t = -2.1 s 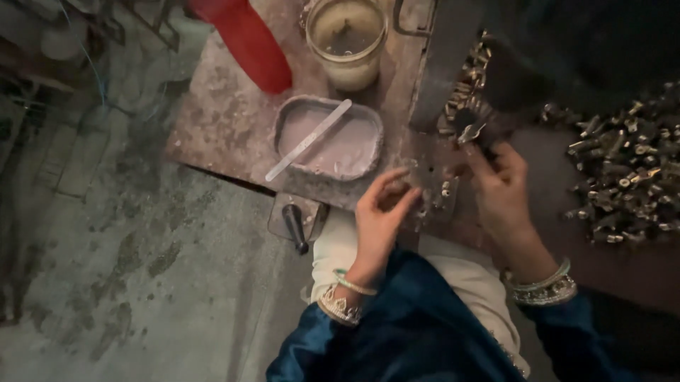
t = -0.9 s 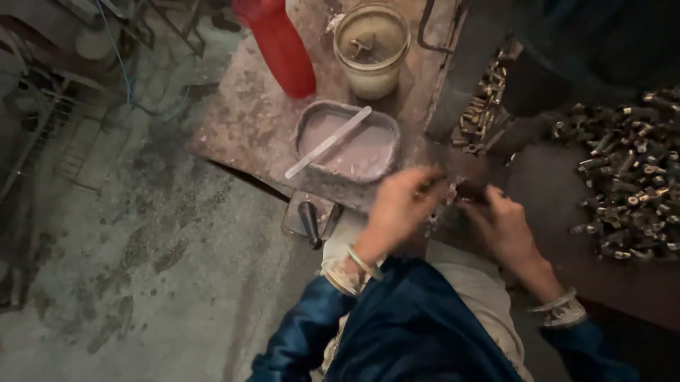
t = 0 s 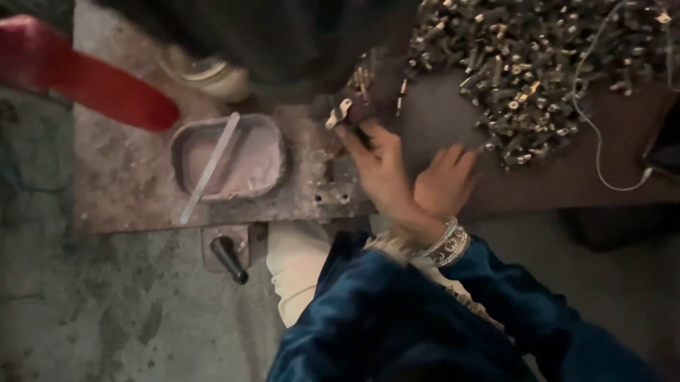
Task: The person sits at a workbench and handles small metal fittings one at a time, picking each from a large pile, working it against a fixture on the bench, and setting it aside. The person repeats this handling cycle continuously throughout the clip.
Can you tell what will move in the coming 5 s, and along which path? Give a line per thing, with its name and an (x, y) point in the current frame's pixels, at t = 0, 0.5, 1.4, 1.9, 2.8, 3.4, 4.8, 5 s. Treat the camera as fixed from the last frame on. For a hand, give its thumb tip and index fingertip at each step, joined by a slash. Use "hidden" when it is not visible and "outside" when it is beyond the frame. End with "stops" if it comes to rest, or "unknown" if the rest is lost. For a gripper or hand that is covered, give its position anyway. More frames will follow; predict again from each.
dark holder tool: (357, 125) (351, 137) (352, 121) (351, 123) (345, 130) (373, 128) (376, 131) (369, 136)
flanged metal fitting: (339, 114) (333, 142) (336, 125) (336, 130) (331, 127) (358, 120) (364, 127) (358, 133)
flanged metal fitting: hidden (389, 249) hidden hidden (339, 205) stops
left hand: (467, 177)/(466, 161) (394, 246)/(392, 235) (365, 210)/(371, 186) (366, 209)/(364, 187) (431, 152)/(430, 142) (253, 198)/(257, 189) (342, 229)/(332, 220) (330, 207)/(318, 203)
right hand: (344, 133)/(342, 133) (352, 155)/(340, 152) (350, 134)/(336, 133) (350, 137)/(334, 127) (340, 139)/(338, 137) (376, 148)/(379, 157) (376, 140)/(387, 136) (366, 140)/(384, 153)

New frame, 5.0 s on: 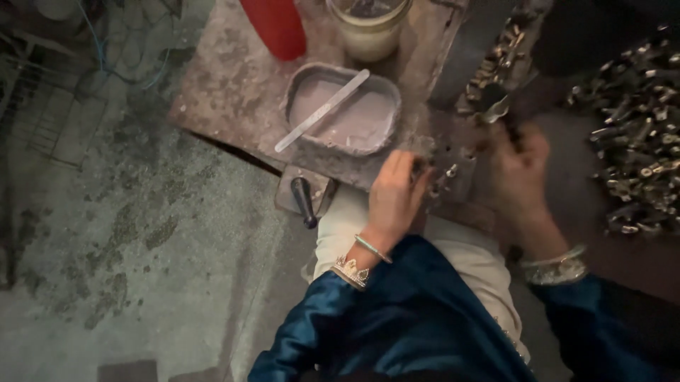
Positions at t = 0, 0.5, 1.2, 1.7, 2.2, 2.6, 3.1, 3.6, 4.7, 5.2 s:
dark holder tool: (504, 119) (492, 126) (476, 158) (454, 164) (484, 141) (502, 126) (494, 114) (485, 106) (501, 121) (513, 122)
flanged metal fitting: (496, 110) (481, 118) (461, 155) (387, 13) hidden hidden hidden hidden hidden hidden
flanged metal fitting: (449, 173) (449, 173) (449, 173) (461, 153) (474, 130) (490, 111) (492, 97) (478, 96) (487, 110) (504, 112)
flanged metal fitting: hidden hidden hidden hidden hidden hidden hidden (488, 219) (453, 171) (453, 171)
left hand: (433, 172)/(422, 163) (423, 168)/(415, 152) (433, 166)/(454, 141) (408, 96)/(402, 67) (472, 144)/(469, 116) (465, 135)/(450, 108) (594, 186)/(630, 172) (477, 213)/(478, 211) (485, 222)/(490, 211) (367, 142)/(370, 133)
right hand: (500, 121)/(508, 141) (489, 131)/(491, 131) (474, 163)/(471, 144) (461, 192)/(460, 173) (471, 148)/(470, 130) (492, 123)/(485, 114) (480, 119)/(481, 109) (475, 116)/(469, 101) (481, 124)/(477, 110) (507, 128)/(521, 139)

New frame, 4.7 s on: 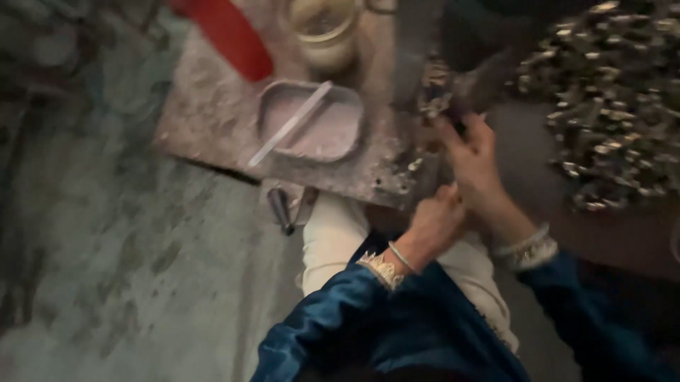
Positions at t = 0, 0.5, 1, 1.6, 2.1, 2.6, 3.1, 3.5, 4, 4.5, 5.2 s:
dark holder tool: (455, 117) (470, 116) (474, 117) (460, 111) (467, 113) (457, 113) (459, 120) (453, 149) (427, 167) (457, 124) (450, 111)
flanged metal fitting: (436, 108) (454, 108) (458, 109) (444, 104) (450, 106) (443, 107) (446, 113) (434, 145) hidden hidden hidden
flanged metal fitting: (414, 166) (414, 166) (414, 166) (414, 166) (414, 166) (414, 166) (414, 166) (414, 166) (424, 140) (434, 111) (440, 95)
left hand: (462, 215)/(465, 204) (337, 150)/(338, 141) (345, 151)/(351, 141) (391, 199)/(389, 189) (407, 198)/(404, 188) (405, 167)/(400, 151) (411, 148)/(393, 110) (400, 177)/(403, 150) (359, 118)/(351, 96) (432, 129)/(428, 102) (554, 173)/(584, 155)
right hand: (436, 122)/(431, 109) (464, 123)/(480, 131) (466, 126)/(478, 122) (452, 120)/(461, 131) (458, 120)/(466, 127) (449, 122)/(452, 127) (455, 138)/(449, 126) (445, 168)/(444, 156) (430, 185)/(428, 168) (447, 127)/(441, 117) (434, 118)/(431, 109)

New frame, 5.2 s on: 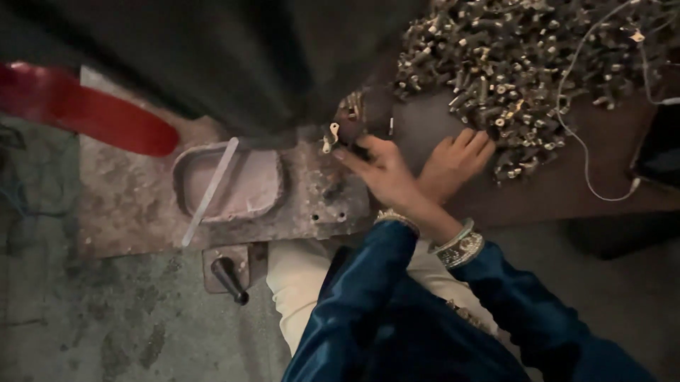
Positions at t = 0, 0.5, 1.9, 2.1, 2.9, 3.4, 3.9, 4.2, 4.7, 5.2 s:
dark holder tool: (351, 144) (337, 137) (362, 151) (366, 143) (364, 144) (362, 151) (360, 147) (356, 152) (378, 157) (352, 194)
flanged metal fitting: (330, 138) (322, 145) (349, 148) (354, 140) (349, 139) (344, 145) (346, 146) (341, 150) (362, 162) (149, 92)
flanged metal fitting: hidden (392, 236) (334, 211) (334, 211) (334, 211) (334, 211) (334, 211) (334, 211) hidden hidden
left hand: (469, 160)/(486, 138) (388, 243)/(387, 222) (259, 218)/(263, 207) (270, 209)/(271, 202) (336, 236)/(330, 227) (327, 212)/(320, 196) (317, 225)/(312, 206) (304, 215)/(288, 189) (328, 211)/(324, 186) (261, 185)/(252, 167)
right hand: (338, 156)/(334, 146) (338, 153)/(322, 144) (357, 157)/(367, 173) (362, 160)/(371, 174) (362, 151)/(371, 151) (353, 156)/(352, 156) (357, 165)/(354, 168) (350, 162)/(342, 156) (376, 184)/(375, 179) (359, 209)/(350, 194)

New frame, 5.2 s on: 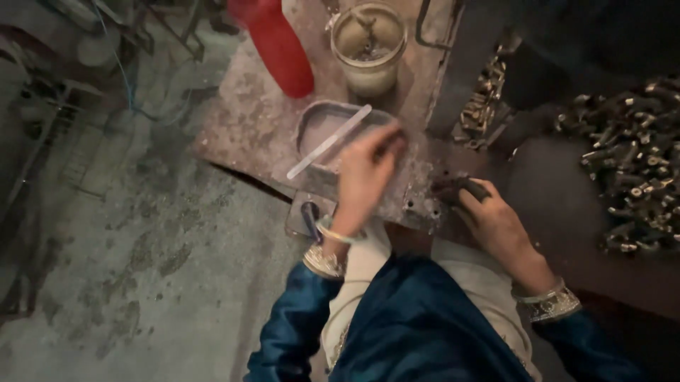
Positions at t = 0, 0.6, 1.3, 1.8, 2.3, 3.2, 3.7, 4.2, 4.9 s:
dark holder tool: (459, 190) (502, 142) (483, 137) (486, 125) (494, 130) (513, 146) (516, 152) (505, 144) (501, 140)
flanged metal fitting: hidden (491, 128) (467, 125) (468, 124) (475, 128) (503, 136) (507, 142) (495, 134) (492, 134)
flanged metal fitting: hidden hidden hidden (511, 214) (488, 204) (453, 189) stops
small white pin: hidden hidden hidden hidden (496, 207) (431, 181) (392, 165) (434, 202) hidden
left hand: (400, 142)/(398, 124) (478, 142)/(462, 108) (583, 170)/(583, 159) (486, 223)/(496, 207) (446, 202)/(452, 189) (373, 165)/(375, 163) (382, 167)/(385, 161) (428, 217)/(430, 207) (435, 198)/(442, 177)
right hand: (458, 207)/(457, 188) (491, 146)/(488, 134) (472, 143)/(466, 137) (479, 141)/(464, 123) (484, 144)/(470, 122) (504, 157)/(516, 150) (504, 163)/(511, 175) (495, 152)/(502, 166) (491, 152)/(489, 159)

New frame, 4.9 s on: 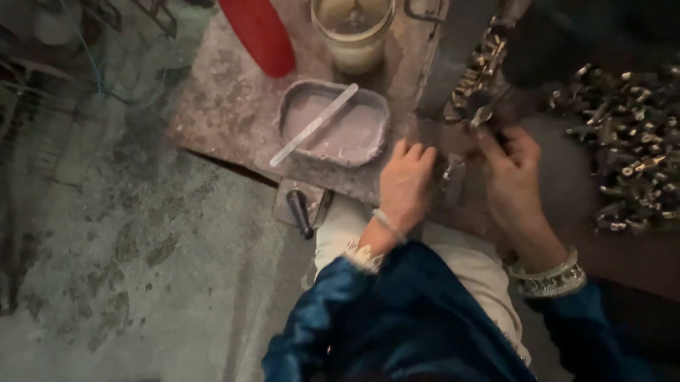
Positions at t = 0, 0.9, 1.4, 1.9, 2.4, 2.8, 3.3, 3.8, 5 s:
dark holder tool: (491, 123) (499, 148) (456, 192) (465, 171) (487, 144) (482, 128) (466, 116) (467, 107) (485, 137)
flanged metal fitting: (481, 117) (502, 157) (437, 186) hidden hidden hidden hidden hidden hidden
flanged metal fitting: (447, 172) hidden hidden (444, 169) (479, 124) (474, 110) (457, 104) (454, 111) (477, 129)
flanged metal fitting: hidden hidden hidden hidden hidden hidden hidden (499, 205) (442, 183)
left hand: (425, 185)/(432, 163) (458, 161)/(463, 128) (422, 182)/(422, 172) (438, 180)/(436, 163) (464, 150)/(460, 122) (452, 132)/(451, 109) (561, 122)/(573, 110) (481, 211)/(497, 191) (378, 184)/(382, 177)
right hand: (481, 135)/(478, 143) (478, 152)/(472, 144) (445, 201)/(445, 188) (455, 180)/(460, 162) (472, 144)/(468, 133) (468, 125)/(462, 116) (460, 118)/(451, 104) (463, 125)/(449, 119) (479, 145)/(479, 140)

